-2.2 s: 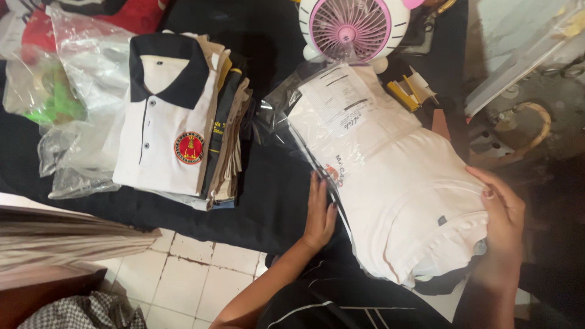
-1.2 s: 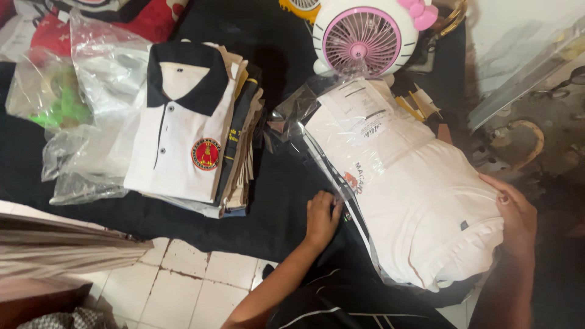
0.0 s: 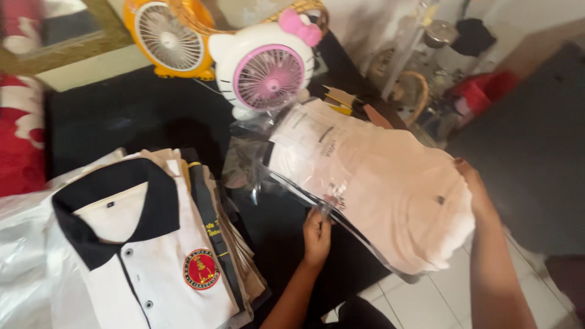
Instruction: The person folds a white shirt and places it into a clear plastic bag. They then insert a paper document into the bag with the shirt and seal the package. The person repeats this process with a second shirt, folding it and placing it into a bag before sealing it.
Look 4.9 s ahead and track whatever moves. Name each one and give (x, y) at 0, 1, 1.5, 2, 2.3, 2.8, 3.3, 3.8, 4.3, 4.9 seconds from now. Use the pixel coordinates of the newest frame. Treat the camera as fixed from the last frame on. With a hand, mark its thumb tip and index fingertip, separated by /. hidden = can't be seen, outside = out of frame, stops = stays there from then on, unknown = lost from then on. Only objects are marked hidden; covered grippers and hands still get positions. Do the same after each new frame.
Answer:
stack of folded clothes with white T-shirt on top: (373, 183) (351, 181) (371, 183) (374, 177) (346, 188) (373, 192) (368, 174) (387, 172) (401, 181) (391, 189)
clear plastic bag with paper label: (303, 155) (294, 151) (298, 150) (295, 145) (287, 149) (305, 154) (307, 145) (337, 135) (356, 148) (363, 154)
left hand: (327, 214)/(330, 219) (336, 223)/(335, 227) (337, 220)/(331, 208) (331, 232)/(320, 224) (301, 240)/(296, 224) (301, 208)/(290, 199) (314, 196)/(294, 204) (329, 185)/(316, 187) (346, 169)/(298, 167) (402, 177)/(355, 160)
right hand: (461, 162)/(447, 164) (443, 158)/(431, 159) (451, 160)/(433, 157) (458, 156)/(427, 145) (427, 122)/(396, 120) (341, 119)/(328, 117) (350, 114)/(336, 111) (395, 107)/(376, 100) (413, 105)/(393, 88) (412, 162)/(389, 148)

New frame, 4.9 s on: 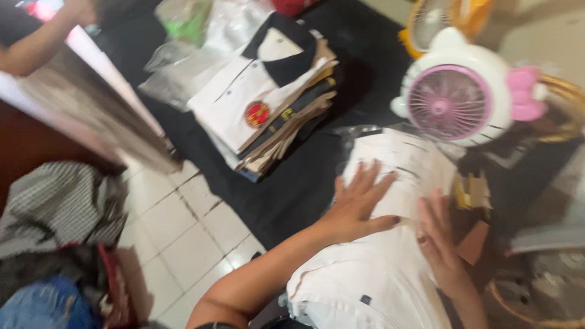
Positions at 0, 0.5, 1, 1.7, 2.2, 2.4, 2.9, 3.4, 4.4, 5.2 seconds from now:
stack of folded clothes with white T-shirt on top: (384, 233) (384, 225) stops
clear plastic bag with paper label: (400, 175) (398, 154) (399, 158) (402, 162) (410, 163) (412, 163) (405, 172) (403, 162) (396, 163) (403, 166)
left hand: (396, 225)/(391, 174) (360, 197)/(366, 185) (357, 193)/(358, 187) (360, 198)/(362, 198) (374, 208)/(375, 208) (377, 205)/(378, 204) (361, 227)/(363, 225) (335, 139)/(338, 136) (332, 165)/(323, 151) (328, 146)/(329, 138)
right hand: (422, 237)/(424, 203) (427, 223)/(429, 210) (426, 211)/(428, 203) (390, 209)/(393, 198) (432, 208)/(430, 198) (452, 214)/(455, 205) (438, 256)/(444, 258) (486, 199)/(482, 187) (457, 208)/(465, 187) (480, 200)/(479, 178)

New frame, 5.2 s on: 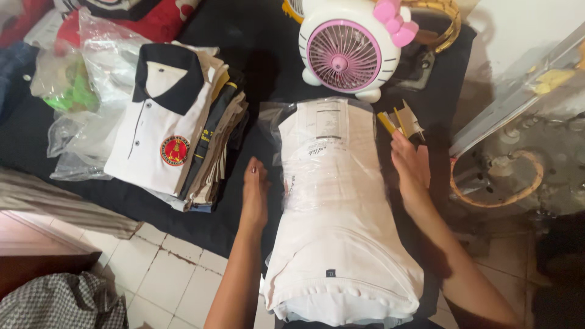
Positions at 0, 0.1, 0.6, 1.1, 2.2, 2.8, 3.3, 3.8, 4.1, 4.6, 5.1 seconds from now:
clear plastic bag with paper label: (327, 154) (327, 153) (324, 157) (326, 151) (320, 161) (324, 169) (327, 169) (320, 164) (322, 165) (321, 166) (342, 162)
left hand: (252, 168)/(255, 157) (257, 167)/(276, 173) (293, 200)/(304, 198) (282, 214)/(274, 201) (290, 218)/(271, 208) (307, 247)/(303, 232) (276, 217)/(269, 224) (280, 243)/(271, 237) (271, 235)/(266, 227) (276, 228)/(273, 223) (281, 206)/(282, 207)
right hand: (400, 155)/(394, 134) (385, 140)/(379, 132) (365, 179)/(359, 175) (391, 205)/(387, 194) (385, 189)/(382, 185) (379, 212)/(377, 203) (391, 197)/(393, 197) (377, 230)/(385, 218) (387, 217)/(384, 204) (363, 225)/(372, 204) unknown

